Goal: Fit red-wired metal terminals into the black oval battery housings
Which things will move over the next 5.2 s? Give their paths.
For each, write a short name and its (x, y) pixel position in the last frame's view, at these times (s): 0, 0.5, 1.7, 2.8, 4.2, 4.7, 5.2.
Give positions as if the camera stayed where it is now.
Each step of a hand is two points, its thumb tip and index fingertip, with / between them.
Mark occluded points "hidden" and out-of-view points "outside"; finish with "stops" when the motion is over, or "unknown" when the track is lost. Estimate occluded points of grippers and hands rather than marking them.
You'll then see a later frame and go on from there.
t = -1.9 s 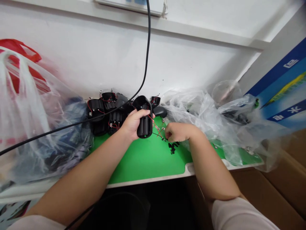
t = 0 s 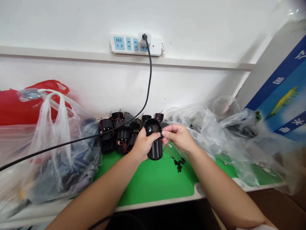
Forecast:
black oval battery housing: (153, 139) (151, 137) (150, 137) (169, 143) hidden hidden hidden
black oval battery housing: (159, 118) (159, 118) (159, 118) (159, 118) (156, 117) (156, 112) (175, 145)
left hand: (161, 134)/(155, 130) (158, 133)/(152, 126) (157, 133)/(154, 128) (175, 155)/(173, 147) unknown
right hand: (162, 133)/(163, 132) (158, 132)/(161, 140) (158, 136)/(157, 142) (176, 123)/(160, 129) (152, 129)/(145, 125) (163, 124)/(157, 118) (178, 175)/(180, 170)

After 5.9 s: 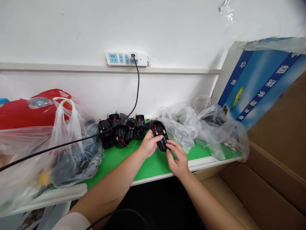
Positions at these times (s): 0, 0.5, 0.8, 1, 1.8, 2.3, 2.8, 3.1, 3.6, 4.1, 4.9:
black oval battery housing: (160, 135) (158, 137) (162, 136) (161, 137) (157, 134) (151, 128) (152, 130) (151, 131) (149, 134) (147, 137) (144, 133)
left hand: (163, 136)/(160, 129) (164, 139)/(161, 129) (165, 138)/(163, 130) (164, 138)/(163, 131) (159, 132)/(157, 130) (152, 124)/(154, 124) (156, 132)/(154, 123) (156, 130)/(154, 125) (152, 129)/(153, 127) (151, 129)/(152, 128) (147, 126)/(146, 127)
right hand: (169, 151)/(165, 145) (162, 128)/(164, 122) (171, 123)/(170, 123) (170, 124)/(170, 124) (160, 158)/(155, 152) (171, 148)/(171, 150) (169, 156)/(166, 156) (169, 154)/(167, 156) (158, 115)/(157, 114) (155, 119)/(154, 120) (155, 121)/(153, 121)

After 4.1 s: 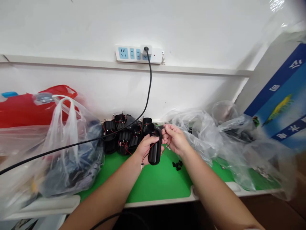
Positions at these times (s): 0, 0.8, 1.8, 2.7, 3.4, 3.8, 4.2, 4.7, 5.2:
black oval battery housing: (154, 146) (151, 143) (151, 140) (152, 141) (150, 141) (150, 142) (150, 140) (163, 155) (166, 144)
left hand: (160, 138)/(161, 136) (156, 135)/(154, 134) (157, 135)/(150, 129) (160, 138)/(153, 126) (156, 136)/(151, 128) (156, 138)/(152, 129) (156, 137)/(151, 130) (171, 151)/(166, 137) (172, 156)/(170, 145)
right hand: (166, 127)/(165, 127) (166, 130)/(164, 128) (159, 135)/(158, 135) (159, 137)/(160, 137) (157, 140)/(152, 141) (158, 142)/(154, 144) (157, 141)/(154, 142) (169, 125)/(156, 131) (170, 123)/(160, 132)

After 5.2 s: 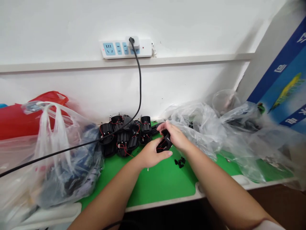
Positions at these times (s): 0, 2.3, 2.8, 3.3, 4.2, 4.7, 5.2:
black oval battery housing: (146, 125) (140, 123) (147, 106) (146, 129) (148, 128) (149, 130) (146, 134)
right hand: (166, 120)/(158, 131) (138, 116)/(146, 118) (157, 98)/(158, 100) (168, 108)/(155, 107) (158, 128)/(157, 124) (161, 123)/(159, 124) (166, 120)/(164, 122)

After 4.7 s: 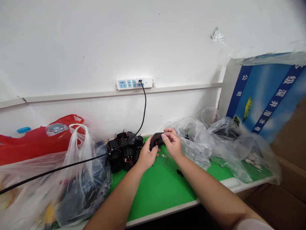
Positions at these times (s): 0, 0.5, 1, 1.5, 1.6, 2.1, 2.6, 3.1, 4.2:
black oval battery housing: (156, 141) (154, 144) (153, 144) (151, 145) (151, 144) (153, 146) (153, 145) (149, 143) (146, 144)
left hand: (159, 146)/(156, 136) (155, 143)/(155, 140) (154, 142)/(154, 140) (156, 144)/(152, 140) (157, 145)/(152, 139) (157, 144)/(154, 138) (155, 142)/(154, 139) (150, 140)/(149, 138) (147, 138)/(146, 137)
right hand: (164, 136)/(162, 137) (168, 133)/(166, 135) (172, 130)/(171, 134) (166, 136)/(163, 138) (162, 138)/(159, 141) (155, 143)/(153, 143) (167, 135)/(162, 135) (163, 139)/(163, 138) (156, 158)/(155, 159)

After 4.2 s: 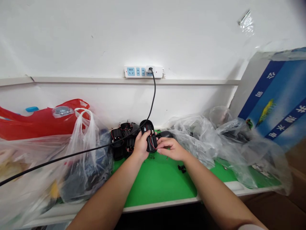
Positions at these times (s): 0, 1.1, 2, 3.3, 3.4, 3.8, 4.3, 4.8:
black oval battery housing: (149, 136) (153, 140) (153, 142) stops
left hand: (151, 131)/(150, 130) (158, 135)/(159, 136) (157, 138)/(155, 136) (157, 138)/(155, 135) (157, 138)/(155, 135) (159, 138)/(154, 134) stops
right hand: (158, 151)/(157, 152) (182, 165)/(179, 165) (167, 147)/(167, 146) unknown

